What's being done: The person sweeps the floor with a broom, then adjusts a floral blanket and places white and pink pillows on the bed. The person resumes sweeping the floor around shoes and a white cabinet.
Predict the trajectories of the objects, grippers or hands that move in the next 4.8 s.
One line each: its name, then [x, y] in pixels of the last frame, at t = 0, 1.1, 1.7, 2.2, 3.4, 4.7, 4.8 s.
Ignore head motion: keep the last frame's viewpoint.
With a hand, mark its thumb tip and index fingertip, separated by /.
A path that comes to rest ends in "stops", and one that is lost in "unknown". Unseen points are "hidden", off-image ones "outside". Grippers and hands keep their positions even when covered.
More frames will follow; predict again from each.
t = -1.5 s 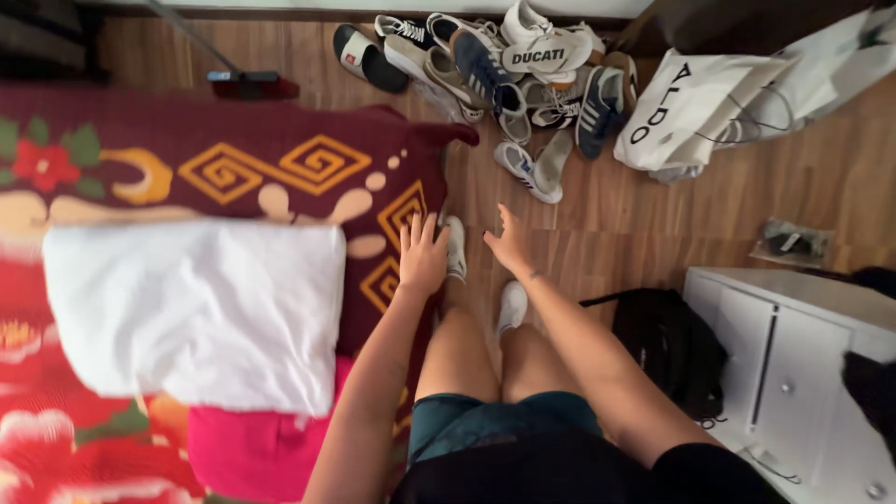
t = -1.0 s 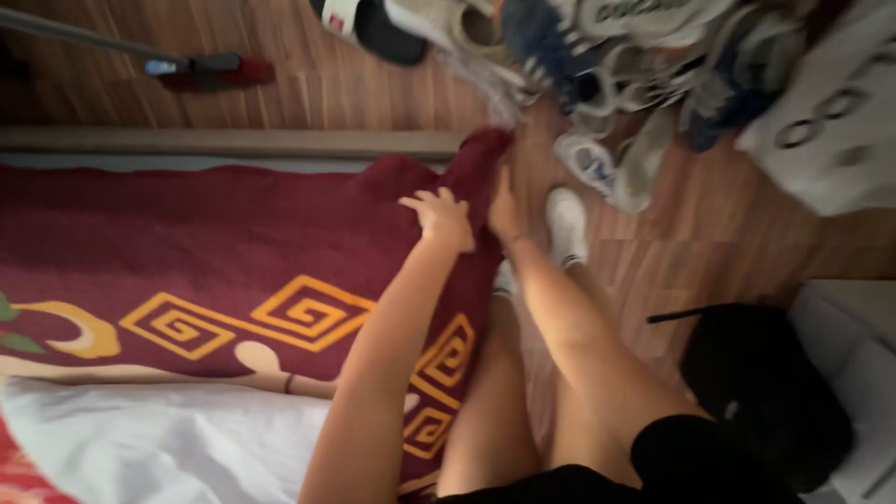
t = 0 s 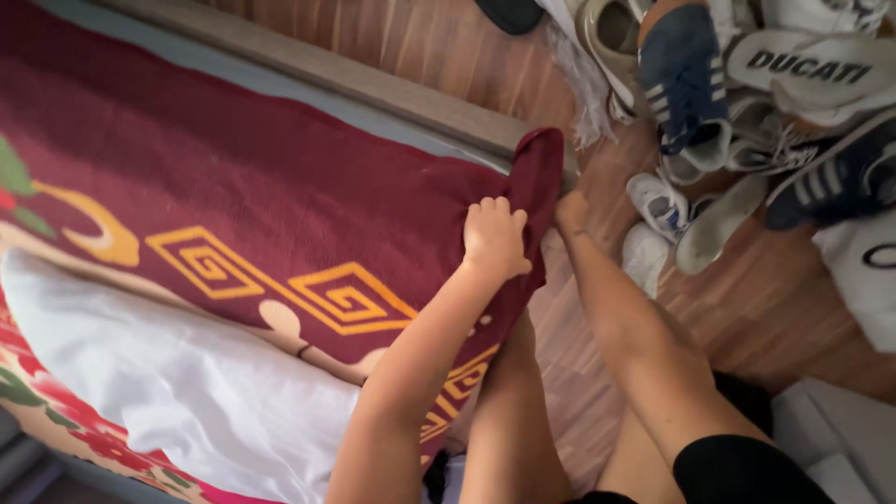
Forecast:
floral blanket: [210, 217] [127, 408] stops
bed with padded taupe headboard: [364, 84] [372, 114] hidden hidden hidden outside outside
left hand: [520, 265]/[510, 220] [524, 243]/[520, 237] [421, 313]/[417, 275] [405, 327]/[408, 293] outside outside outside
right hand: [564, 198]/[565, 197] [586, 235]/[601, 202] [502, 325]/[473, 285] [457, 304]/[395, 273] outside outside outside

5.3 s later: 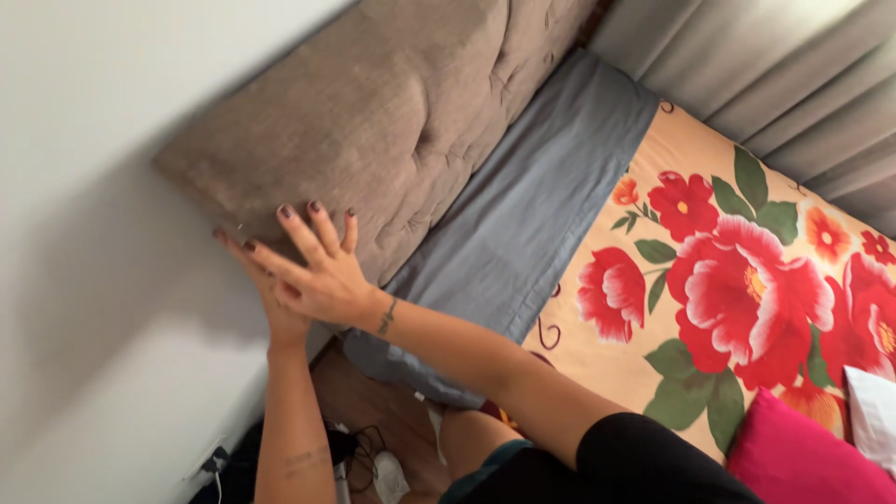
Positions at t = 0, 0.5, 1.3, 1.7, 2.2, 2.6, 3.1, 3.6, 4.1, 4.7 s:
bed with padded taupe headboard: [392, 119] [376, 122] [388, 119] [310, 119] [310, 119] hidden hidden hidden hidden hidden
left hand: [290, 262]/[235, 239] [258, 291]/[234, 262] [298, 275]/[238, 255] [404, 362]/[374, 327] outside outside outside outside outside outside
right hand: [276, 267]/[248, 247] [271, 270]/[247, 245] [312, 280]/[296, 256] [433, 391]/[433, 364] outside outside outside outside outside outside

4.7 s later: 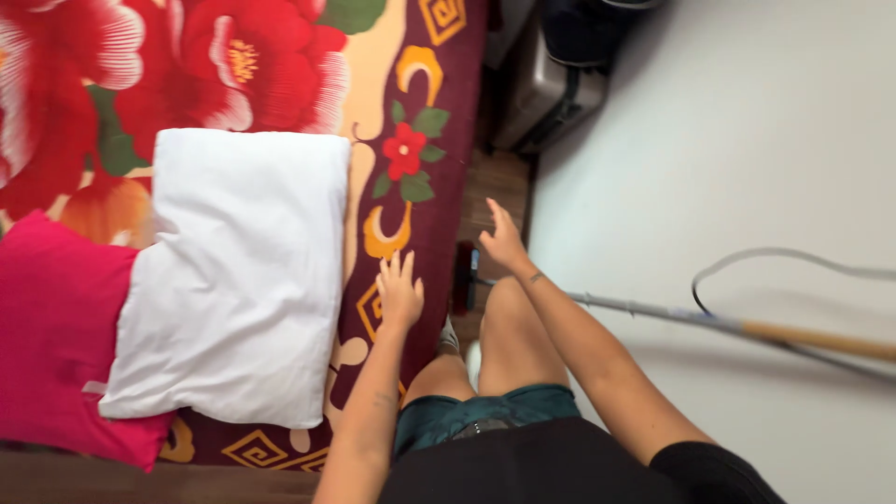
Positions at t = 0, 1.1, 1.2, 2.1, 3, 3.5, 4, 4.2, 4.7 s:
white pillow: [238, 277] [238, 277] [238, 277] [238, 277] [238, 277] [238, 277] [238, 277] [238, 277] [227, 399]
floral blanket: [168, 77] [168, 77] [152, 69] [143, 91] [129, 107] stops
left hand: [418, 283]/[411, 255] [467, 155]/[474, 147] [468, 152]/[471, 145] [440, 174]/[440, 154] [406, 240]/[384, 219] [403, 304]/[374, 304] [383, 403]/[358, 422] [378, 477]/[350, 497] outside
right hand: [484, 237]/[488, 199] [465, 90]/[485, 108] [469, 89]/[477, 109] [467, 90]/[493, 96] [409, 180]/[382, 151] [395, 219]/[358, 210] [370, 284]/[362, 266] [330, 313]/[341, 276] [211, 447]/[202, 395]

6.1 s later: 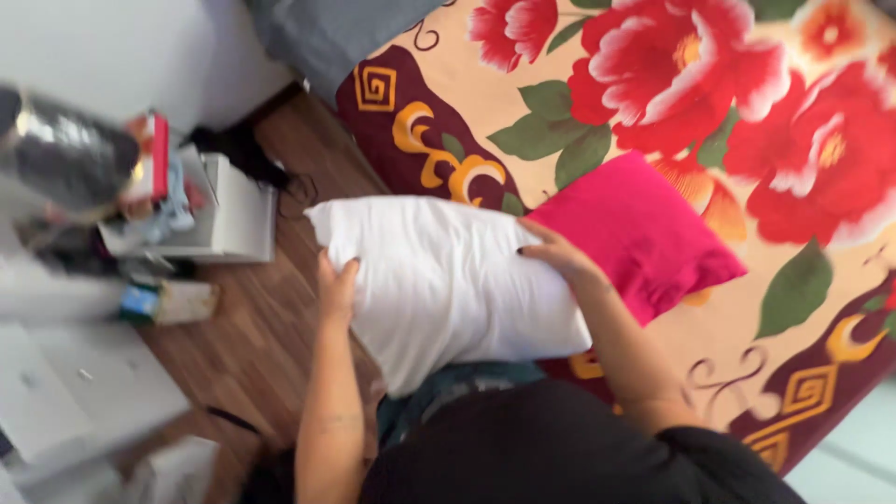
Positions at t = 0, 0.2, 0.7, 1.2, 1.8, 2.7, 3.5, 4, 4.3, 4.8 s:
white pillow: [445, 287] [433, 215] outside outside outside outside outside stops
pink pillow: [637, 235] [637, 235] [637, 235] [637, 235] [637, 235] [637, 235] [637, 235] [631, 246] [637, 238] [609, 124]
gray sheet: [336, 31] [336, 31] [336, 31] [336, 31] outside outside stops
left hand: [361, 264]/[338, 249] [365, 166]/[344, 145] outside [368, 5]/outside [333, 72]/[337, 69] outside [373, 38]/[381, 35] [542, 208]/[543, 195] [589, 217]/[594, 204] [574, 115]/[610, 116]
right hand: [520, 258]/[520, 224] [507, 217]/[521, 176] outside [474, 44]/[493, 40] [364, 86]/[376, 92] [501, 15]/[521, 30] [443, 150]/[457, 156] [594, 291]/[620, 305] [594, 304]/[628, 321] [645, 214]/[679, 213]

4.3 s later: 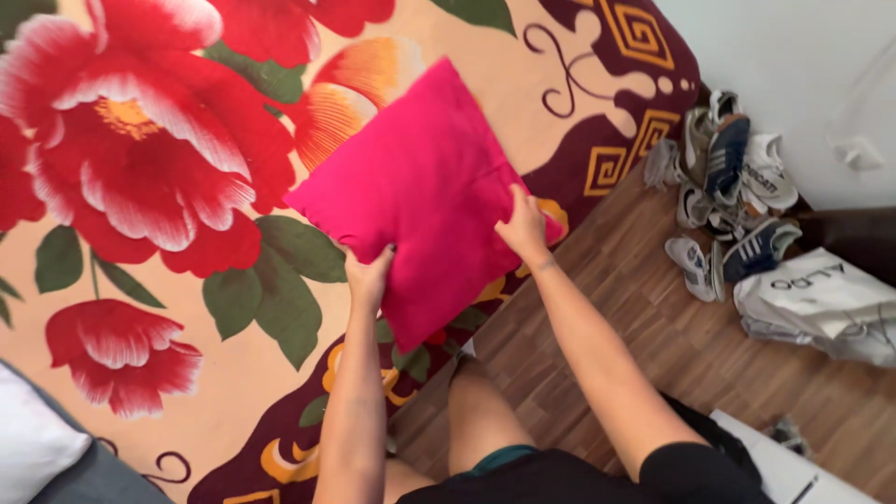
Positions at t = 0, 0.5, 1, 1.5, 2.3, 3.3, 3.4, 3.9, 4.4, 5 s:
white pillow: [31, 441] [31, 441] [31, 441] [31, 441] [31, 441] outside outside outside hidden hidden
pink pillow: [420, 203] [319, 345] [391, 285] [277, 319] [331, 294] outside outside outside hidden hidden
left hand: [393, 250]/[372, 240] [281, 391]/[279, 353] [274, 371]/[236, 344] [237, 465]/[238, 451] [262, 306]/[242, 298] [83, 421]/[76, 433] [119, 403]/[102, 413] [321, 415]/[319, 383] [600, 334]/[611, 310] [725, 102]/[739, 81]
right hand: [494, 226]/[511, 186] [418, 266]/[411, 215] [375, 314]/[377, 297] [424, 370]/[428, 367] [365, 269]/[378, 240] [198, 417]/[167, 388] [214, 427]/[188, 396] [337, 405]/[318, 373] [687, 347]/[706, 319] [818, 97]/[845, 56]

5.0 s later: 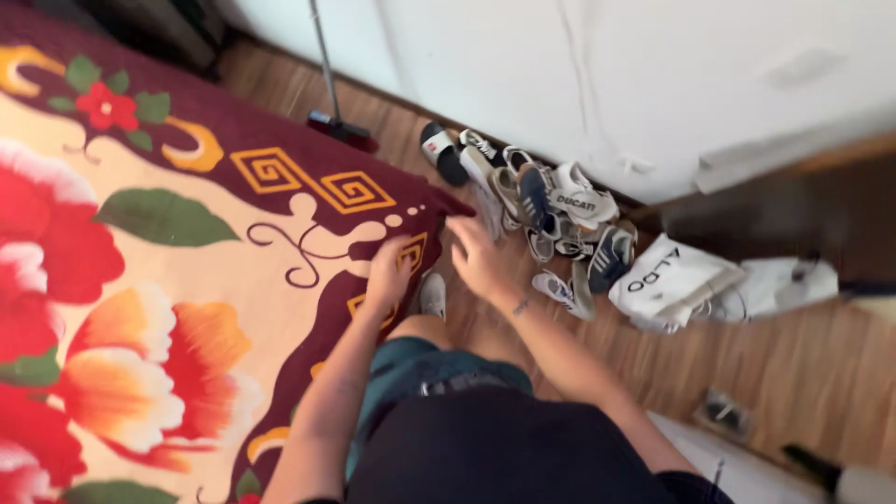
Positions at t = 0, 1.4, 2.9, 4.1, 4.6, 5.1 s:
broom: [323, 59] outside [459, 117] [505, 98] [485, 138] [548, 157]
left hand: [407, 264]/[409, 245] outside [444, 116]/[445, 95] [535, 104]/[525, 99] [545, 135]/[536, 124] [611, 161]/[602, 144]
right hand: [454, 252]/[448, 226] outside [512, 22]/[525, 43] outside/[655, 9] unknown

